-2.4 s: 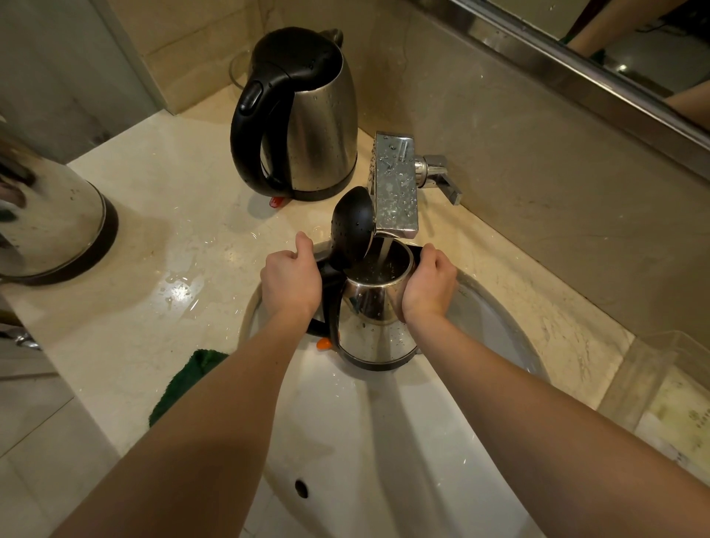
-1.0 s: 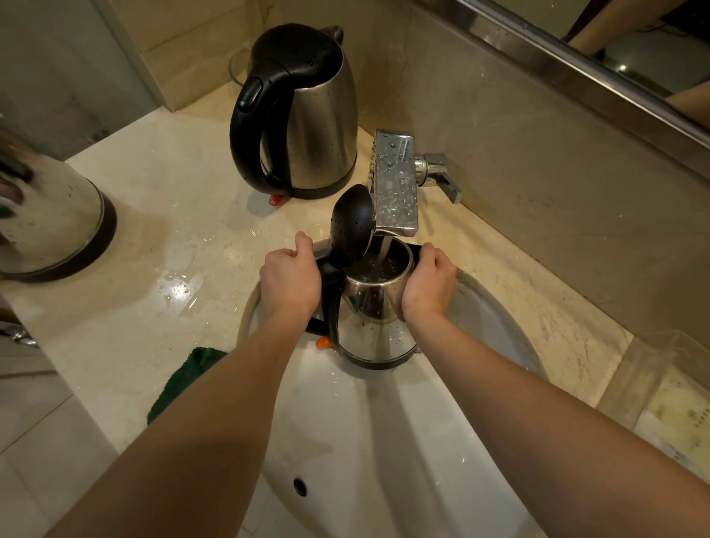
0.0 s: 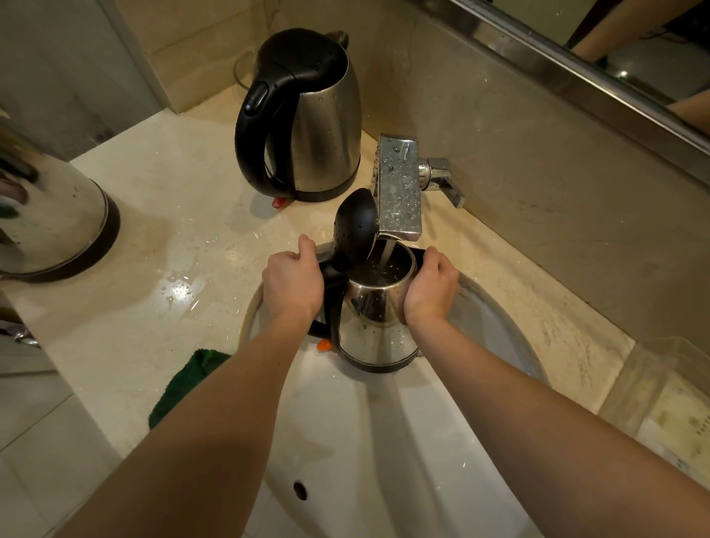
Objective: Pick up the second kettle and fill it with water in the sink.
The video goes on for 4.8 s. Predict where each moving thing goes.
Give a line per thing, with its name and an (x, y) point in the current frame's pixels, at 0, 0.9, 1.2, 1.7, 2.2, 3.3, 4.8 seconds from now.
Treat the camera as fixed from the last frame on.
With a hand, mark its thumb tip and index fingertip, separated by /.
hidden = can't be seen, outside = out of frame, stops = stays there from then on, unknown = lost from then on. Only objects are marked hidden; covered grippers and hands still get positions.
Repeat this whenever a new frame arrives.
right hand: (430, 253)/(418, 273) (430, 252)/(418, 274) (431, 252)/(417, 273) (431, 252)/(417, 273) (430, 253)/(416, 273) (439, 247)/(418, 272) (479, 198)/(449, 214)

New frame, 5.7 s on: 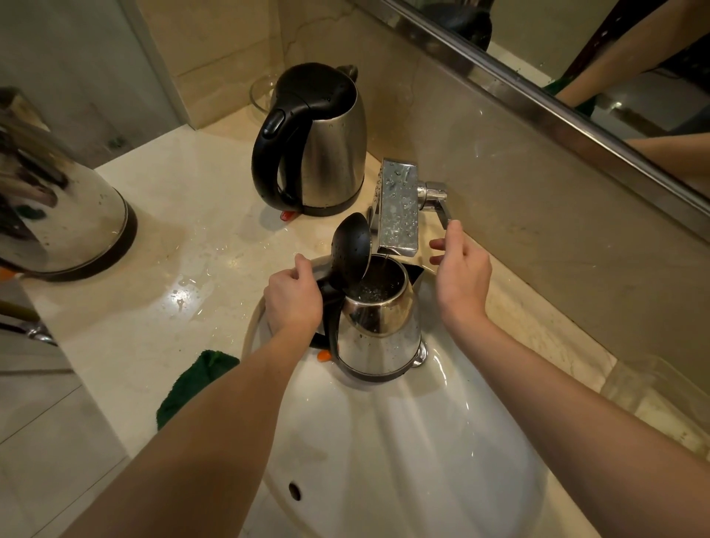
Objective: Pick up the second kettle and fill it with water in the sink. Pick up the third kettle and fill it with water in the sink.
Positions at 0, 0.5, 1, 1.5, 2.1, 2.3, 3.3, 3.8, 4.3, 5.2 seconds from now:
polished steel kettle with black lid: (372, 321) (373, 322) (373, 330) (354, 331) (183, 249) (173, 230) (168, 199) (164, 196) (162, 201) (153, 201)
left hand: (297, 255)/(310, 290) (300, 255)/(315, 290) (308, 263)/(317, 294) (261, 246)/(255, 294) (23, 152)/(15, 210) (14, 150)/(52, 205) (27, 133)/(93, 189) (32, 133)/(89, 193) (36, 135)/(91, 192) (230, 99)/(229, 125)
right hand: (455, 222)/(430, 247) (442, 257)/(416, 267) (432, 264)/(407, 272) (434, 264)/(396, 276) (234, 148)/(205, 169) (216, 123)/(186, 144) (160, 56)/(189, 89) (219, 96)/(217, 141) (218, 115)/(220, 169) (317, 157)/(357, 143)

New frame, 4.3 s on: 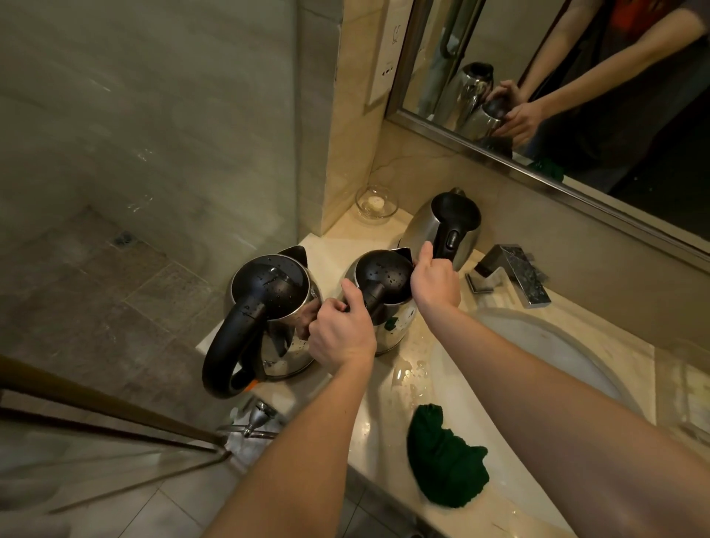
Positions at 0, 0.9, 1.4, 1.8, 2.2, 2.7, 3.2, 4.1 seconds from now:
brushed steel kettle with black lid: (445, 231) (445, 231) (443, 237) (444, 240) (469, 259) (476, 295) (498, 345) (510, 376)
left hand: (339, 279)/(349, 308) (468, 241)/(450, 251) (450, 225)/(435, 249) (442, 222)/(443, 248) (459, 224)/(466, 260) (463, 247)/(471, 288) (476, 291)/(479, 327) (472, 316)/(474, 348)
right hand: (429, 244)/(414, 274) (502, 262)/(507, 246) (494, 243)/(497, 223) (494, 242)/(496, 225) (522, 241)/(521, 225) (549, 237)/(523, 248) (581, 263)/(532, 282) (568, 304)/(540, 305)

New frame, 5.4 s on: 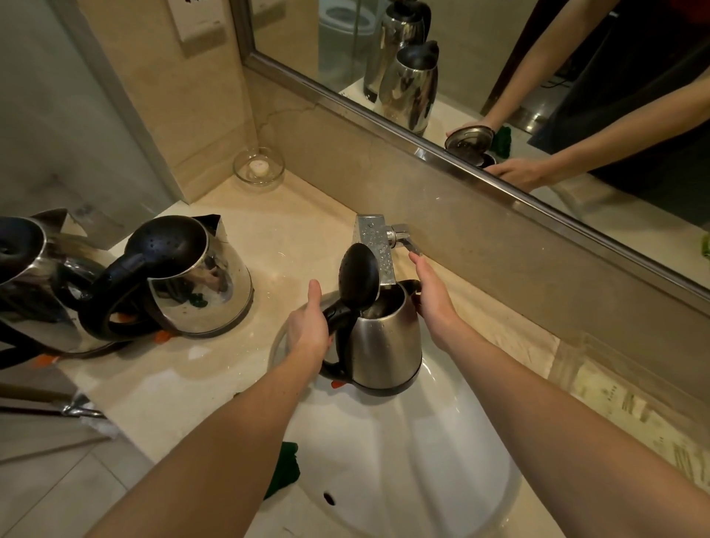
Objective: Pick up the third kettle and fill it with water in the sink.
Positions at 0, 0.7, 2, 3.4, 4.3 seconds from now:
brushed steel kettle with black lid: (378, 337) (369, 348) (366, 344) stops
left hand: (310, 282)/(331, 320) (308, 292)/(327, 317) stops
right hand: (422, 254)/(409, 251) (412, 283)/(389, 298) (403, 285)/(380, 299) (400, 284)/(385, 293) (400, 285)/(385, 296)

